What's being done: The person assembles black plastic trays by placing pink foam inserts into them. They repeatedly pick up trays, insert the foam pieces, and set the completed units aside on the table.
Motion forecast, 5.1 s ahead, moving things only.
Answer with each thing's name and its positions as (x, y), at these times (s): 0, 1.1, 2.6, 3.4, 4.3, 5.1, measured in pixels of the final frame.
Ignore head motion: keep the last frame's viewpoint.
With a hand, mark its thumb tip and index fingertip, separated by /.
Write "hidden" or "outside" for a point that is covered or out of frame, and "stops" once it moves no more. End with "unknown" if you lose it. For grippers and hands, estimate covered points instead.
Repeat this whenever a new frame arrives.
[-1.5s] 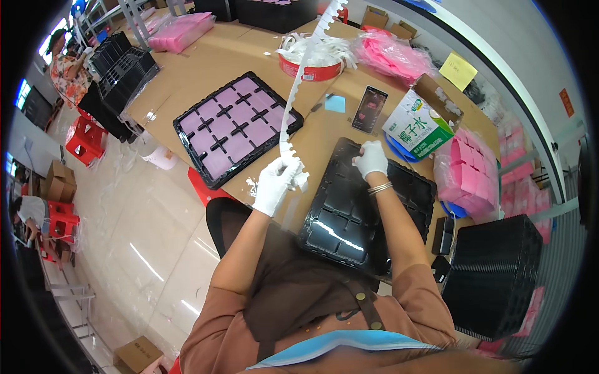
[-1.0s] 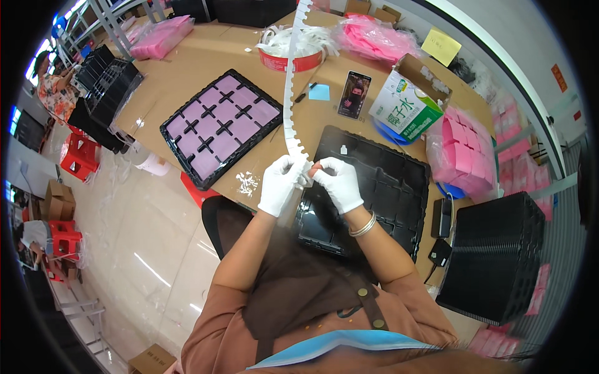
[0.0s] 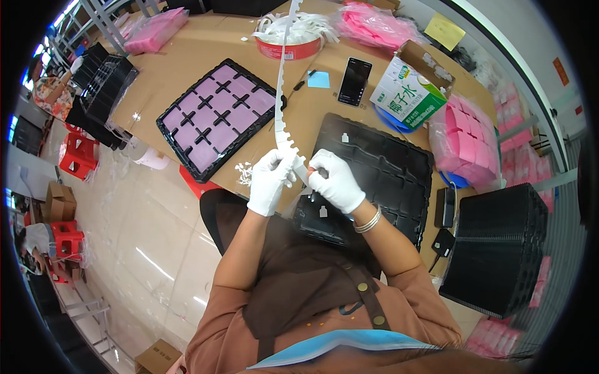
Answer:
white notched adhesive tab strip: (280, 89) (277, 82) (308, 63) (299, 86) (287, 94) (312, 90)
left hand: (289, 152)/(294, 157) (282, 152)/(288, 157) (301, 183)/(304, 185) (236, 230)/(237, 231) (223, 222)/(228, 223) (293, 174)/(299, 178)
right hand: (308, 177)/(309, 174) (394, 141)/(393, 139) (429, 28)/(431, 30) outside (421, 11)/outside (317, 196)/(315, 196)

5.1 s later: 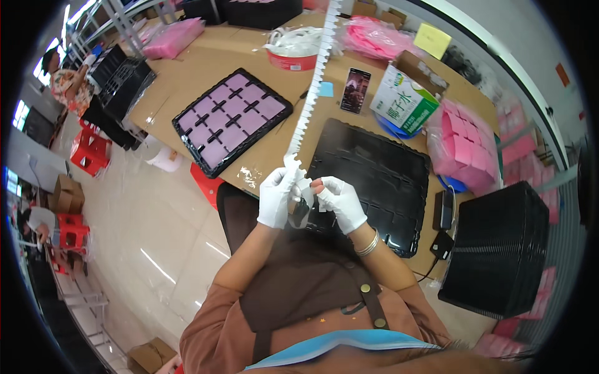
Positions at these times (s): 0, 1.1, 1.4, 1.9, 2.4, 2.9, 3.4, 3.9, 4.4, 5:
white notched adhesive tab strip: (313, 93) (328, 106) (317, 107) (290, 119) (277, 120) (288, 108) (288, 107) (297, 107) (293, 109) (303, 99)
small white adhesive tab: (322, 206) (322, 206) (322, 206) (323, 209) (322, 208) (434, 70) hidden hidden hidden hidden
left hand: (294, 167)/(300, 172) (303, 179)/(306, 178) (290, 182)/(292, 180) (269, 190)/(272, 190) (269, 190)/(273, 187) (281, 187)/(287, 187) (298, 180)/(304, 184) (305, 185)/(310, 193) (307, 191)/(311, 195) (266, 204)/(265, 204)
right hand: (315, 188)/(313, 188) (404, 234)/(403, 234) (404, 225)/(402, 225) (327, 207)/(326, 207) (328, 208)/(328, 207) (437, 78)/(435, 76) (311, 191)/(311, 189) (348, 142)/(347, 142) (349, 141)/(349, 143) (466, 141)/(474, 137)

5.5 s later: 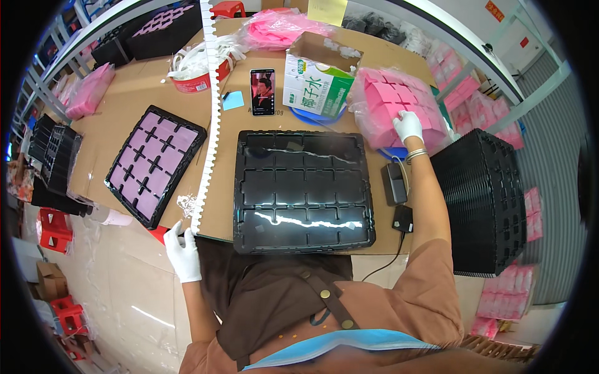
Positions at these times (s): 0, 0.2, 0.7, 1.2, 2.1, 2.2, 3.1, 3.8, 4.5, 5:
pink slotted foam sheet: (398, 105) (400, 105) (397, 107) (333, 161) (301, 198) (303, 197) (307, 173) (304, 191) stops
left hand: (187, 231)/(178, 223) (194, 230)/(185, 223) (258, 189)/(269, 185) (288, 169)/(293, 170) (256, 218)/(249, 202) (257, 218)/(251, 202) (255, 200)/(251, 187) (251, 221)/(235, 199) (223, 199)/(211, 188) (281, 171)/(262, 151)
right hand: (395, 118)/(400, 113) (395, 122)/(398, 116) (404, 107)/(405, 104) (388, 148)/(389, 139) (350, 207)/(348, 201) (353, 204)/(352, 198) (367, 178)/(366, 168) (357, 199)/(363, 187) (385, 183)/(387, 174) (351, 143)/(350, 139)

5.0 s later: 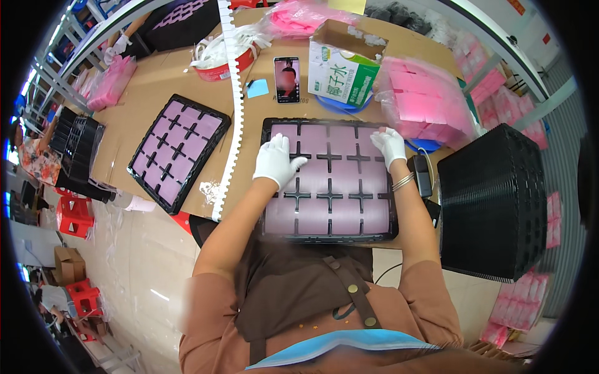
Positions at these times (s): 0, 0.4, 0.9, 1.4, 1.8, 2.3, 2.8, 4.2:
white notched adhesive tab strip: (238, 110) (238, 110) (238, 110) (238, 110) (238, 110) (238, 110) (238, 110) (187, 125)
black plastic tray: (328, 180) (328, 180) (328, 180) (328, 180) (320, 182) (263, 156) (176, 152) (176, 153)
pink slotted foam sheet: (328, 179) (328, 179) (328, 179) (328, 179) (323, 179) (270, 151) (177, 151) (175, 153)
left hand: (305, 159)/(286, 139) (295, 167)/(288, 150) (287, 210)/(286, 188) (296, 253)/(293, 224) (266, 209)/(260, 204) (221, 229)/(211, 220) (164, 201)/(158, 200) (214, 193)/(218, 193)
right hand: (376, 132)/(375, 129) (378, 137)/(375, 142) (373, 201)/(375, 186) (368, 256)/(374, 228) (399, 204)/(403, 201) (433, 176)/(432, 173) (290, 202)/(293, 200) (246, 195)/(245, 195)

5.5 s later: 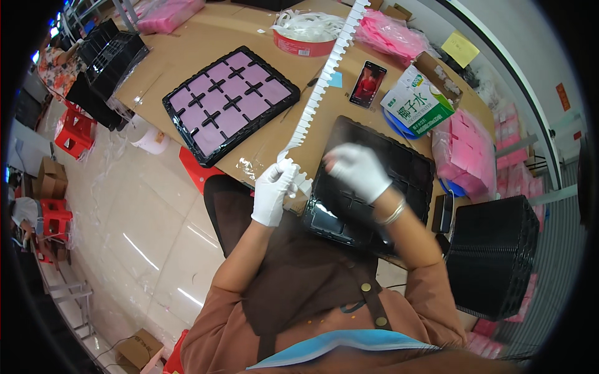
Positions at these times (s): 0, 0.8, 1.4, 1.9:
white notched adhesive tab strip: (319, 91) (291, 105) (304, 104) (319, 104)
left hand: (292, 167)/(294, 166) (291, 168)/(296, 174) (311, 168)/(316, 173) (325, 177)/(328, 181)
right hand: (336, 160)/(336, 155) (331, 206)/(337, 201) (375, 179)/(379, 180) (381, 176)/(384, 168)

